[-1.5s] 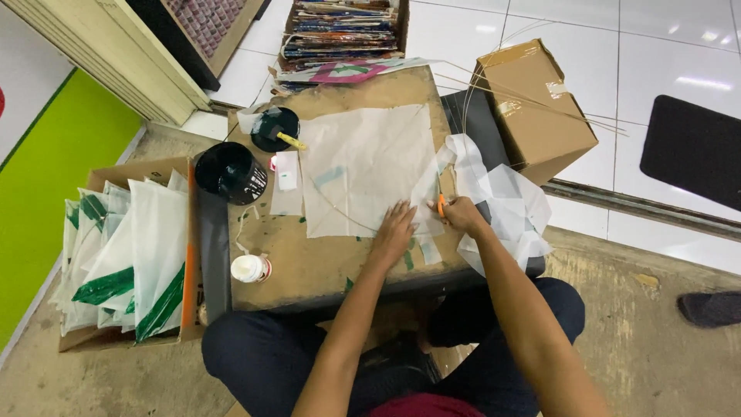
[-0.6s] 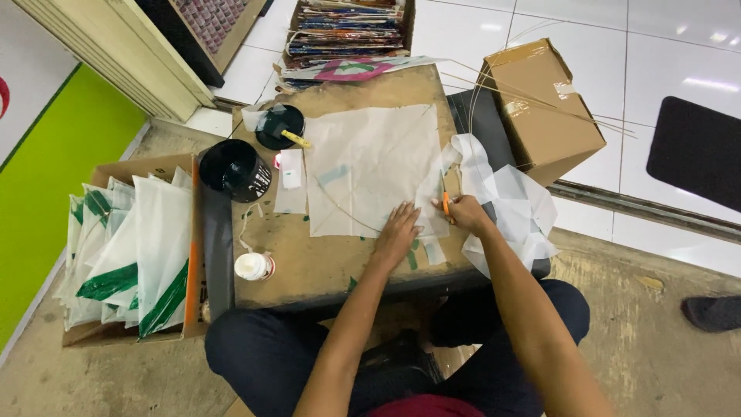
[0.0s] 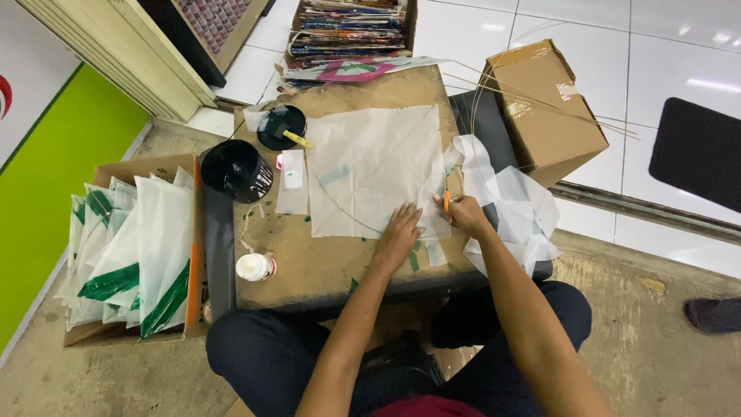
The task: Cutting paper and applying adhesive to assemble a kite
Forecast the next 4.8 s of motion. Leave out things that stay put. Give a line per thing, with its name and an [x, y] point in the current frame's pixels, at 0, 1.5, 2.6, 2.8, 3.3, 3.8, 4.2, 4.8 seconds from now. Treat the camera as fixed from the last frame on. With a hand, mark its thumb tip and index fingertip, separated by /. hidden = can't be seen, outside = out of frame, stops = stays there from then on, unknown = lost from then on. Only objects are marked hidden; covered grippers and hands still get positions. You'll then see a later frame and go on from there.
orange-handled scissors: [447, 198] [448, 204] [443, 201] [444, 200] [442, 198] [442, 195] [455, 191] [478, 200]
left hand: [424, 226]/[423, 208] [419, 229]/[415, 210] [418, 227]/[415, 211] [418, 227]/[415, 210] [417, 226]/[415, 210] [416, 227]/[415, 211] [415, 228]/[414, 212] [405, 232]/[401, 214]
right hand: [436, 203]/[444, 218] [436, 206]/[445, 212] [433, 203]/[443, 211] [432, 202]/[442, 212] [432, 201]/[440, 212] [434, 198]/[436, 208] [446, 192]/[446, 196] [477, 213]/[486, 203]

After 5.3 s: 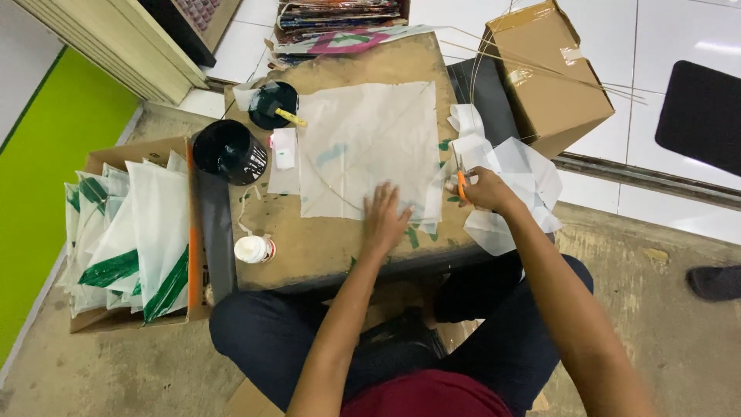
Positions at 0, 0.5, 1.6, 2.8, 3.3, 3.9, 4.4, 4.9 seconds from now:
orange-handled scissors: [461, 177] [470, 149] [485, 163] [467, 169] [460, 163] [466, 151] [465, 140] [466, 128]
white paper kite with bamboo frame: [368, 151] [386, 158] [382, 172] [365, 149] [363, 148] [359, 152] [360, 146] [364, 148]
left hand: [413, 206]/[398, 187] [391, 234]/[392, 193] [410, 220]/[388, 191] [360, 193]/[355, 166] [388, 202]/[384, 182] [425, 179]/[423, 170] [431, 162]/[430, 159] [429, 158]/[429, 155]
right hand: [452, 195]/[459, 183] [468, 145]/[460, 146] [463, 163]/[490, 145] [451, 180]/[470, 147] [440, 171]/[466, 137] [446, 154]/[473, 126] [446, 144]/[480, 117] [447, 129]/[491, 105]

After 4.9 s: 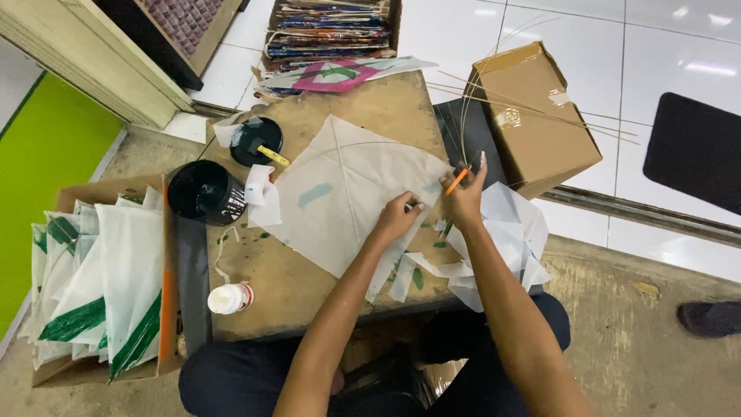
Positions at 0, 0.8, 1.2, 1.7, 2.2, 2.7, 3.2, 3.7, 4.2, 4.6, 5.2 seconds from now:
orange-handled scissors: [460, 177] [466, 222] [463, 230] [469, 232] [464, 228] [466, 230] [454, 239] [428, 244] [431, 246] [438, 246] [413, 251]
white paper kite with bamboo frame: [353, 195] [355, 201] [354, 206] [373, 198] [368, 190] [365, 176] [365, 166] [361, 170] [373, 167] [380, 164] [374, 166]
left hand: [421, 207]/[421, 203] [392, 252]/[396, 237] [388, 258]/[367, 230] [371, 265]/[372, 224] [393, 244]/[373, 215] [341, 217]/[337, 191] [378, 231]/[362, 195] [387, 236]/[361, 209] [400, 244]/[382, 212] [370, 244]/[361, 200] [378, 237]/[358, 212]
right hand: [439, 178]/[485, 154] [446, 225]/[468, 200] [438, 238]/[455, 214] [444, 239]/[464, 213] [438, 239]/[458, 211] [443, 238]/[461, 214] [429, 251]/[447, 217] [407, 262]/[416, 233] [410, 264]/[418, 237] [416, 265]/[425, 240] [397, 268]/[403, 247]

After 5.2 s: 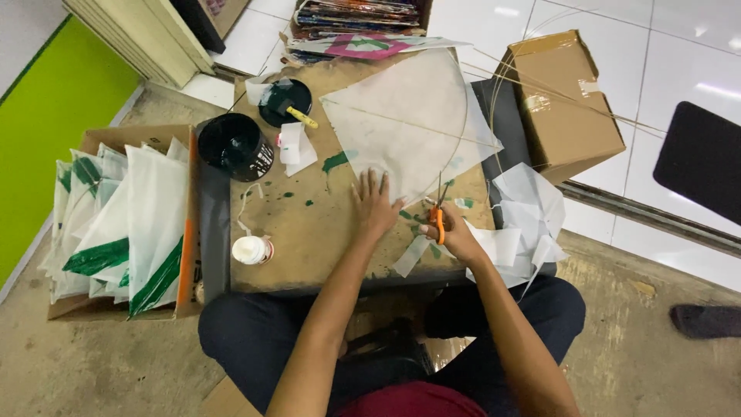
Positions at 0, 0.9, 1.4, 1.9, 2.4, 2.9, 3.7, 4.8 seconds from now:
orange-handled scissors: [438, 213] [391, 233] [379, 238] [377, 236] [377, 234] [378, 235] [373, 231] [373, 229]
white paper kite with bamboo frame: [408, 127] [426, 137] stops
left hand: [404, 199]/[385, 174] [358, 210]/[356, 200] [353, 215]/[353, 210] [365, 209]/[358, 210] stops
right hand: [421, 227]/[427, 210] [383, 232]/[383, 238] [370, 230]/[374, 249] [369, 232]/[376, 247] [364, 232]/[374, 244] [366, 231]/[374, 246] [364, 234]/[378, 248] [361, 233]/[373, 243]

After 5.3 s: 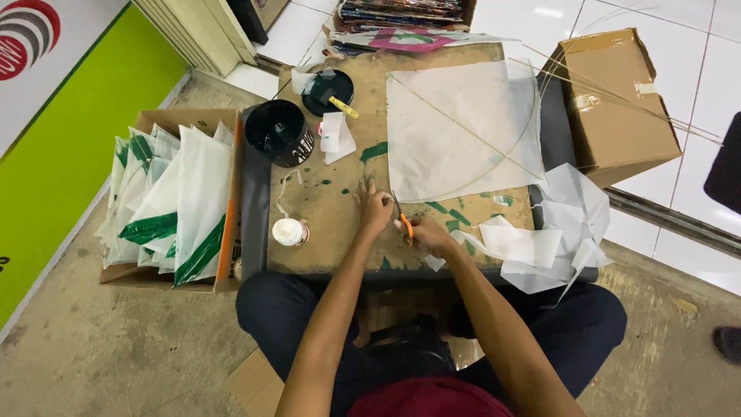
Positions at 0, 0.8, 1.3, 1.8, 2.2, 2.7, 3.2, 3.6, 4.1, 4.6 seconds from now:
orange-handled scissors: [403, 219] [400, 215] [396, 212] [396, 209] [395, 206] [394, 205] [392, 202] [392, 200] [392, 197] [389, 194]
white paper kite with bamboo frame: [463, 131] [461, 131] [456, 133] [456, 132] [454, 132] [451, 132] [449, 132] [445, 132] stops
right hand: [392, 223]/[400, 232] [389, 219]/[398, 228] [387, 221]/[394, 227] [387, 218]/[393, 221] [387, 215]/[394, 219] [389, 212]/[395, 218] [386, 211]/[393, 216] [385, 210]/[392, 213] [387, 209]/[392, 209] [385, 203]/[390, 205]

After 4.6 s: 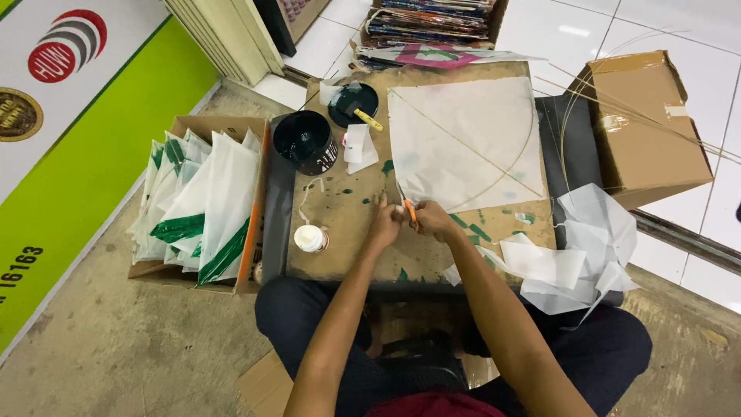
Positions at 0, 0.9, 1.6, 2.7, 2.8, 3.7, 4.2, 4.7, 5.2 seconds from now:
orange-handled scissors: [409, 205] [404, 201] [421, 218] [449, 204] [442, 214] [421, 223] [419, 223] stops
left hand: [404, 213]/[402, 214] [403, 214]/[384, 194] [386, 196]/[380, 198] [419, 212]/[408, 215] [418, 214]/[409, 216] [407, 220]/[407, 218] stops
right hand: [404, 214]/[409, 216] [396, 202]/[407, 211] [414, 220]/[423, 226] [442, 199]/[437, 206] [437, 207]/[434, 220] [412, 223]/[424, 231] [410, 228]/[420, 229] stops

